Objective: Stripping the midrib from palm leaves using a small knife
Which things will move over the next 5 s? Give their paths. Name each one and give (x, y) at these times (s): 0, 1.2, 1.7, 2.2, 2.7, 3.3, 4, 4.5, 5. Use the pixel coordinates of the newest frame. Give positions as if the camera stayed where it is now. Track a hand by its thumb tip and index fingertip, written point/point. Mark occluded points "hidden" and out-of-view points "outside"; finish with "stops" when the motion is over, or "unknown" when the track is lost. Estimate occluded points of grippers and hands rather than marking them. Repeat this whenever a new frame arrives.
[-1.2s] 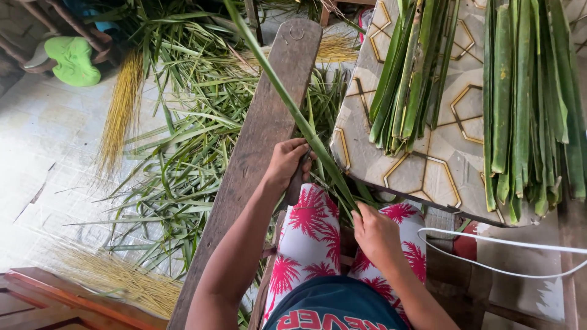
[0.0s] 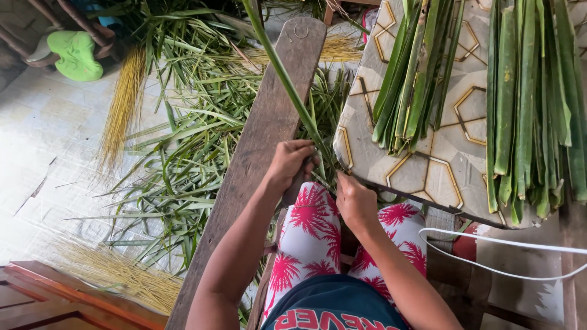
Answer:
small knife with dark handle: (299, 178) (289, 172) (286, 168) (305, 184) (302, 183) (285, 174) (269, 159) (242, 154) (260, 162)
long green palm leaf: (295, 99) (297, 122) (298, 132) (309, 131) (304, 122) (300, 141) (309, 172) (313, 192) (352, 206)
left hand: (312, 149)/(316, 145) (300, 142)/(305, 138) (293, 138)/(299, 135) (314, 153)/(319, 151) (314, 154)/(317, 151) (290, 142)/(296, 138) (270, 134)/(275, 130) (240, 127)/(244, 122) (280, 141)/(278, 144)
right hand: (340, 182)/(337, 172) (369, 242)/(367, 228) (376, 256)/(375, 243) (364, 227)/(370, 214) (349, 201)/(350, 204) (358, 227)/(359, 229) (385, 264)/(386, 262) (401, 284)/(401, 279) (364, 233)/(359, 236)

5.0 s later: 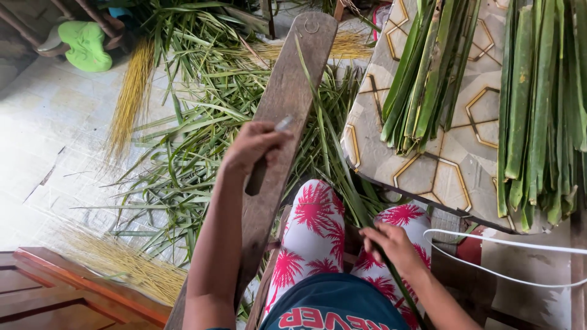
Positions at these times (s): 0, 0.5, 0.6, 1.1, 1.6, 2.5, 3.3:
small knife with dark handle: (265, 156) (311, 177) (310, 176) (296, 161) (263, 143) (289, 152) (230, 138)
long green palm leaf: (356, 204) (341, 183) (341, 183) (330, 175) (345, 194) (328, 143) (318, 117)
left hand: (287, 135)/(284, 138) (331, 167)/(326, 173) (329, 166)/(326, 171) (308, 147)/(305, 141) (270, 124)/(263, 120) (301, 135)/(295, 139) (233, 111)/(232, 116)
right hand: (367, 231)/(362, 234) (336, 185)/(339, 188) (334, 184)/(337, 186) (332, 183)/(332, 186) (358, 217)/(356, 224) (324, 146)/(324, 147) (327, 126)/(316, 123)

